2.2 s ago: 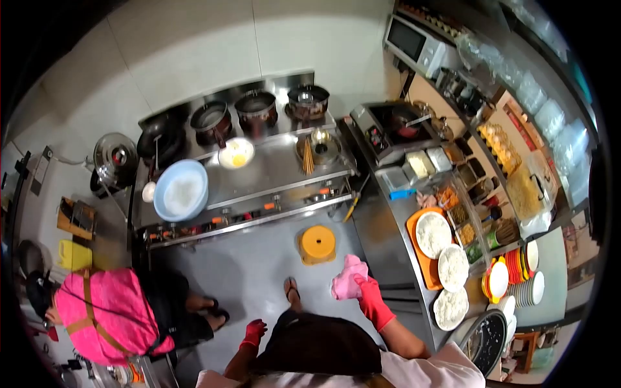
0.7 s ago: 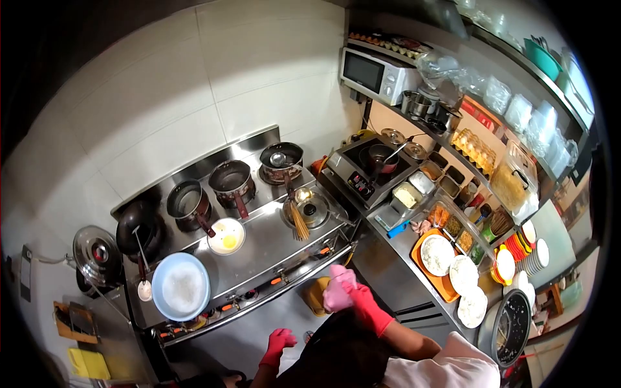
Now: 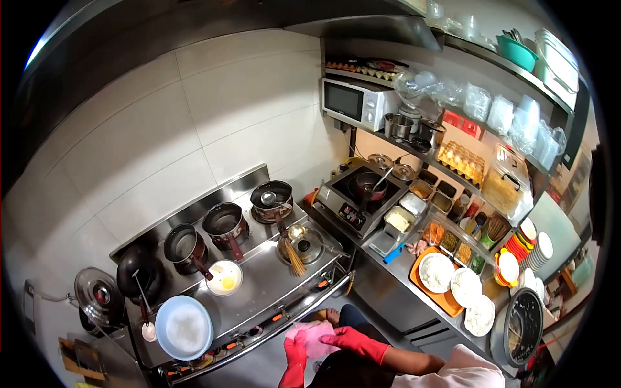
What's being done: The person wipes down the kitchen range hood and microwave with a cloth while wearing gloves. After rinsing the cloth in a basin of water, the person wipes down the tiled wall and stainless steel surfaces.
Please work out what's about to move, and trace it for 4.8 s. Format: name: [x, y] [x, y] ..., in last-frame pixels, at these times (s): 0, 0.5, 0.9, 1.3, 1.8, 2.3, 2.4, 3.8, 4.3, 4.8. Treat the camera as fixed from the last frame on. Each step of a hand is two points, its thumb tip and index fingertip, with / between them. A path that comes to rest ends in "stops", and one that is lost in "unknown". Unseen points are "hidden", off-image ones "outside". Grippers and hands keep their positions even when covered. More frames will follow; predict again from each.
pink cleaning cloth: [313, 339] [312, 329] [308, 328] [324, 311] [334, 308] [306, 310] [299, 321] [357, 166] [385, 160] [453, 190]
left hand: [302, 331]/[305, 326] [298, 320]/[303, 319] [295, 317]/[296, 316] [290, 317]/[288, 310] [304, 308]/[316, 300] [290, 307]/[295, 294] [281, 311]/[282, 300] [263, 139]/[261, 140] [242, 143]/[238, 140] unknown
right hand: [323, 337]/[322, 341] [321, 323]/[316, 324] [314, 321]/[305, 324] [331, 310]/[320, 311] [352, 299]/[326, 296] [316, 324]/[300, 319] [311, 333]/[299, 333] [368, 161]/[357, 168] [394, 155]/[388, 160] unknown

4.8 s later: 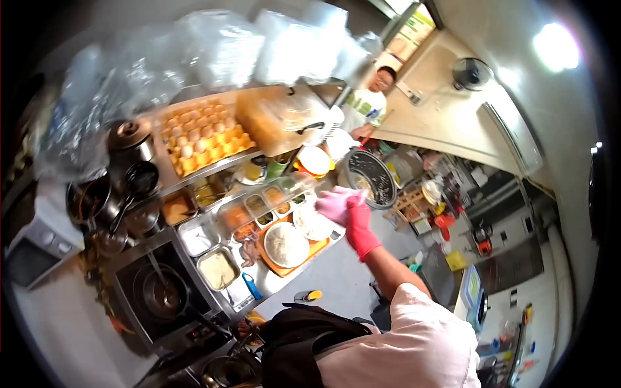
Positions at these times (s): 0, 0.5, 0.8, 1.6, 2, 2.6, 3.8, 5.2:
pink cleaning cloth: [290, 232] [384, 183] [177, 193] hidden hidden hidden hidden hidden

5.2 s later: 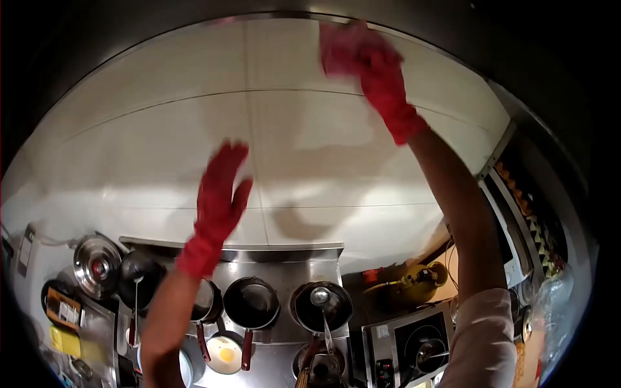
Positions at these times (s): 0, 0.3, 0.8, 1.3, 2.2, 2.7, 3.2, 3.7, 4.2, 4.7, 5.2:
pink cleaning cloth: [353, 48] [349, 191] [429, 110] [461, 80] [508, 123] [426, 218] [470, 132] [457, 106] [373, 201] [279, 196] [354, 209]
left hand: [247, 179]/[247, 149] [322, 80]/[339, 54] [321, 81]/[340, 56] [320, 82]/[342, 57] [344, 79]/[371, 57] [351, 79]/[373, 59] [352, 80]/[375, 61] [361, 85]/[380, 66] [348, 84]/[372, 65] stops
right hand: [361, 65]/[336, 53] [356, 194]/[353, 186] [414, 131]/[421, 113] [444, 87]/[446, 85] [502, 119]/[509, 116] [446, 207]/[444, 207] [457, 144]/[465, 137] [440, 110]/[443, 103] [366, 205]/[369, 203] [277, 200]/[276, 195] [346, 208]/[347, 207]

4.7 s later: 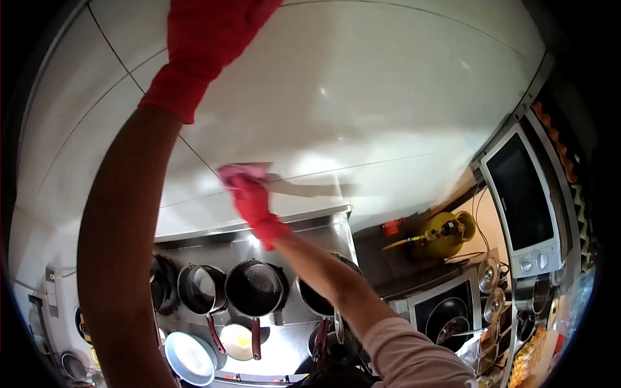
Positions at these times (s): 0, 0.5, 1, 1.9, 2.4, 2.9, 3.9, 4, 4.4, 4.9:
pink cleaning cloth: [242, 176] [351, 171] [342, 167] [443, 163] [377, 187] [307, 190] [381, 182] [386, 182] [403, 180] hidden
right hand: [240, 182]/[237, 176] [339, 171]/[340, 169] [327, 167]/[328, 166] [446, 145]/[441, 143] [372, 171]/[368, 177] [306, 187]/[300, 193] unknown

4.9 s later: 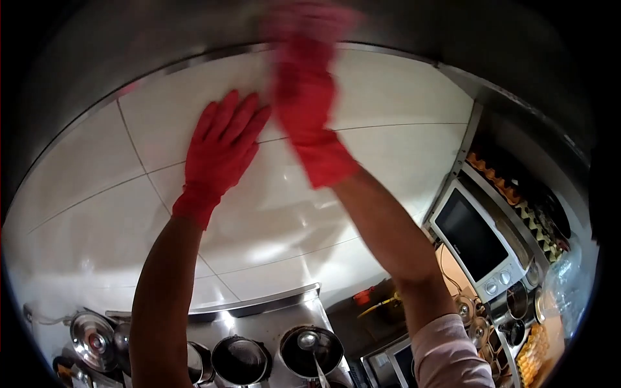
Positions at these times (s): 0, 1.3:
pink cleaning cloth: [310, 24] [234, 18]
right hand: [279, 66]/[279, 56] [237, 40]/[214, 19]

